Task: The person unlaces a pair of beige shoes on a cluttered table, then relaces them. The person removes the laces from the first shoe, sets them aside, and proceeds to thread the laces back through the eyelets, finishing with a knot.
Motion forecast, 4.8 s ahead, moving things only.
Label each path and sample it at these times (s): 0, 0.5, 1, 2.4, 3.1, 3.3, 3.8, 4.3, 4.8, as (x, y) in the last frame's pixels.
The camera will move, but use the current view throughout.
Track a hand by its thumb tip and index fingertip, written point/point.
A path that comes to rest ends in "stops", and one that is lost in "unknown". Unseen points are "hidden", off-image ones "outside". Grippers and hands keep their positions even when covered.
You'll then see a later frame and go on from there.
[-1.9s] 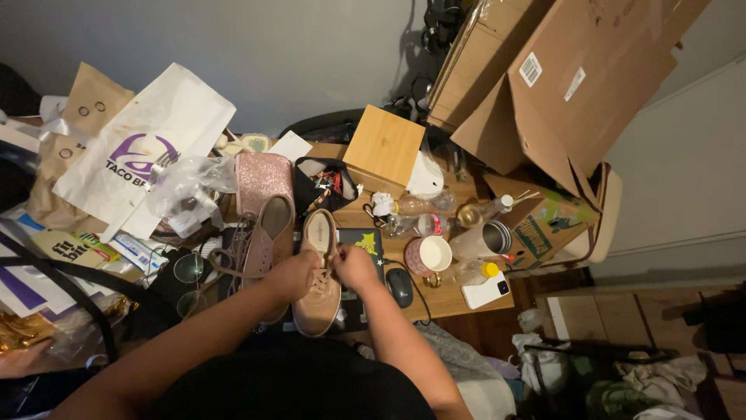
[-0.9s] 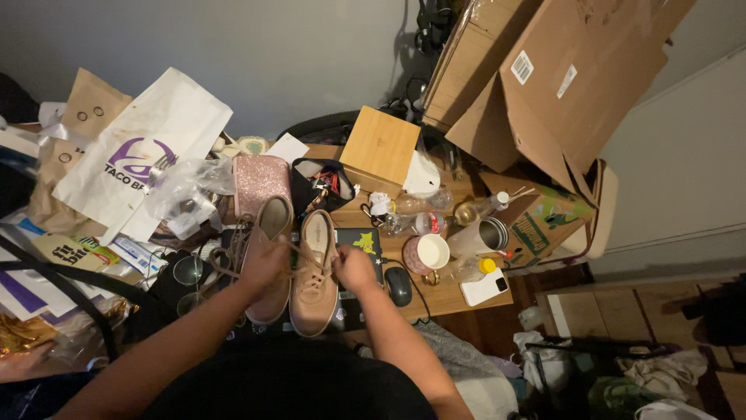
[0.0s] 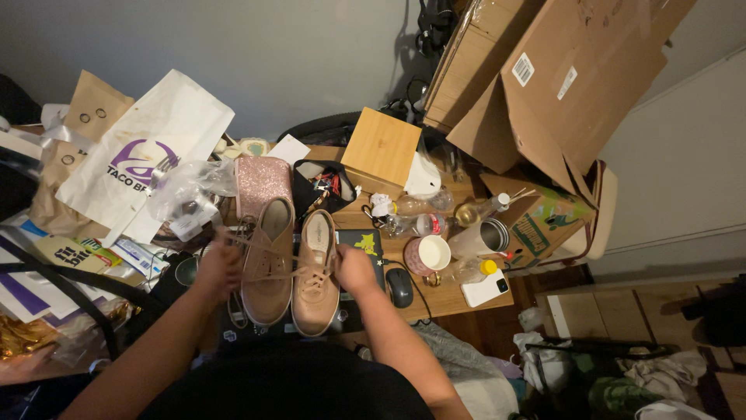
beige shoelace: (274, 258) (268, 276) (289, 277) (332, 265) (347, 266) (354, 264) (357, 269) (364, 288) (340, 276)
left hand: (218, 231)/(221, 263) (239, 251)/(215, 281) (267, 250)/(263, 228) (298, 260)/(309, 261) (304, 264)/(309, 262) (306, 260)/(308, 262) (301, 267)/(307, 262) (302, 265)/(310, 261) (321, 282)/(323, 275)
right hand: (336, 256)/(337, 253) (336, 254)/(338, 250) (320, 278)/(321, 260) (370, 245)/(355, 264) (399, 258)/(383, 274) (403, 247)/(390, 265) (408, 258)/(399, 269) (431, 256)/(427, 269) (349, 272)/(365, 274)

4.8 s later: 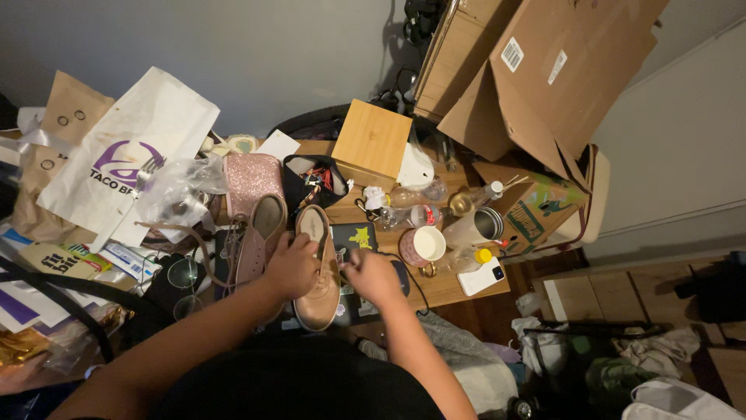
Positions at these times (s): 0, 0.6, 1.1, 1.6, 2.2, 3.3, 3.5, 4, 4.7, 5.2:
beige shoelace: (333, 271) (319, 273) (321, 276) (320, 274) (316, 267) (308, 261) (304, 260) (292, 253) (240, 239) (250, 258)
left hand: (315, 278)/(316, 270) (310, 277)/(313, 274) (318, 282)/(314, 273) (323, 263)/(322, 259) (316, 244)/(309, 260) (305, 254)/(288, 254) (302, 234)/(292, 242) (277, 212)/(271, 221) (219, 181)/(228, 191) (281, 232)/(256, 221)
right hand: (343, 266)/(359, 268) (323, 254)/(330, 249) (328, 258)/(337, 262) (331, 257)/(340, 260) (329, 257)/(338, 261) (324, 261)/(333, 266) (326, 260)/(333, 262) (325, 261)/(333, 264) (325, 260)/(335, 263) (313, 269)/(313, 261)

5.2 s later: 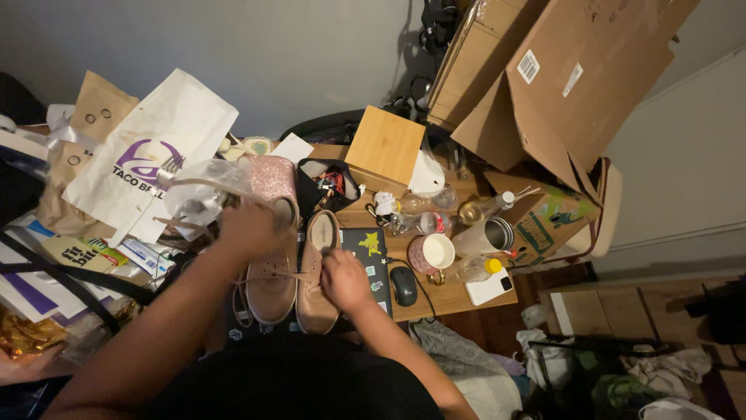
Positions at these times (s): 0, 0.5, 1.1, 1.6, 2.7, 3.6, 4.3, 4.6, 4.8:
beige shoelace: (262, 257) (308, 274) (319, 272) (323, 270) (355, 262) (366, 270) (348, 271) (345, 263) (345, 263)
left hand: (294, 233)/(270, 221) (319, 269)/(332, 262) (313, 267)/(310, 272) (312, 269)/(313, 271) (307, 267)/(309, 265) (306, 265)/(308, 264) (329, 290)/(325, 279) stops
right hand: (323, 271)/(323, 263) (324, 285)/(325, 282) (326, 275)/(331, 282) (338, 258)/(342, 278) (392, 244)/(393, 253) (415, 236)/(407, 247) (353, 284)/(359, 257) (364, 263)/(363, 246) (339, 257)/(348, 257)

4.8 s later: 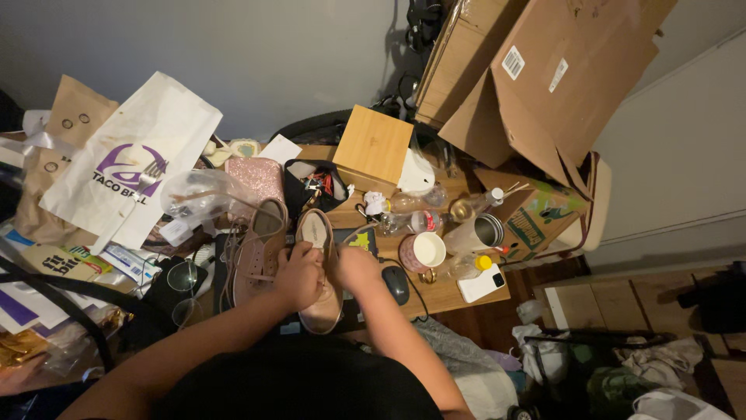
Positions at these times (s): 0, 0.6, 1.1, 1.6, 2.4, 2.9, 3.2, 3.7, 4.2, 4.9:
beige shoelace: (336, 262) (328, 278) (322, 273) (322, 275) (311, 263) (304, 259) (293, 258) (289, 279) (328, 270) (323, 274)
left hand: (319, 290)/(316, 285) (325, 285)/(318, 271) (317, 265)/(318, 258) (326, 274)/(315, 269) (317, 253)/(300, 266) (290, 243)/(270, 255) (289, 255)/(254, 248) (288, 254)/(270, 247) (325, 279)/(323, 274) (319, 269)/(317, 271)

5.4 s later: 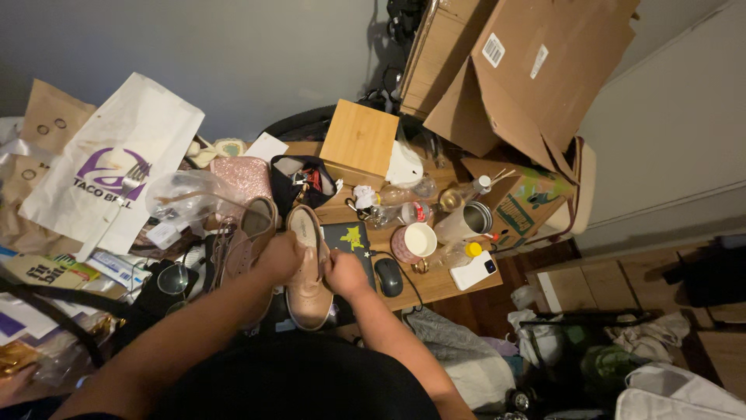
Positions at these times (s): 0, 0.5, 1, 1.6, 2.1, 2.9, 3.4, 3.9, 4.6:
beige shoelace: (303, 268) (297, 274) (309, 278) (310, 274) (318, 273) (309, 280) (312, 276) (310, 282) (330, 284)
left hand: (301, 244)/(294, 246) (289, 268)/(292, 263) (301, 281)/(311, 269) (295, 291)/(304, 274) (295, 290)/(309, 272) (292, 285)/(303, 270) stops
right hand: (324, 260)/(329, 261) (305, 282)/(310, 271) (317, 279)/(314, 271) (323, 265)/(325, 273) (325, 264)/(345, 275) (312, 284)/(307, 273) (329, 265)/(318, 269) (311, 290)/(307, 279) (364, 261)/(360, 271)

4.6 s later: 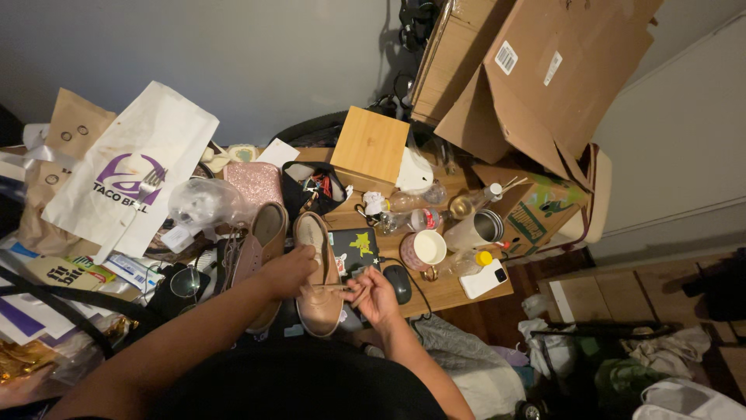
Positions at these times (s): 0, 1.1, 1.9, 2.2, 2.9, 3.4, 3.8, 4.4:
beige shoelace: (338, 288) (352, 288) (329, 281) (351, 294) (353, 296) (343, 291) (336, 269) (344, 213)
left hand: (302, 287)/(309, 273) (301, 285)/(309, 273) (316, 285)/(316, 276) (326, 290)/(317, 278) (324, 271)/(329, 264) (342, 252)/(335, 247) (366, 206)/(355, 190) (388, 56)/(364, 48)
right hand: (372, 266)/(368, 276) (368, 270)/(364, 277) (328, 267)/(335, 266) (311, 316)/(317, 312) (315, 338)/(313, 304) (317, 329)/(315, 304) stops

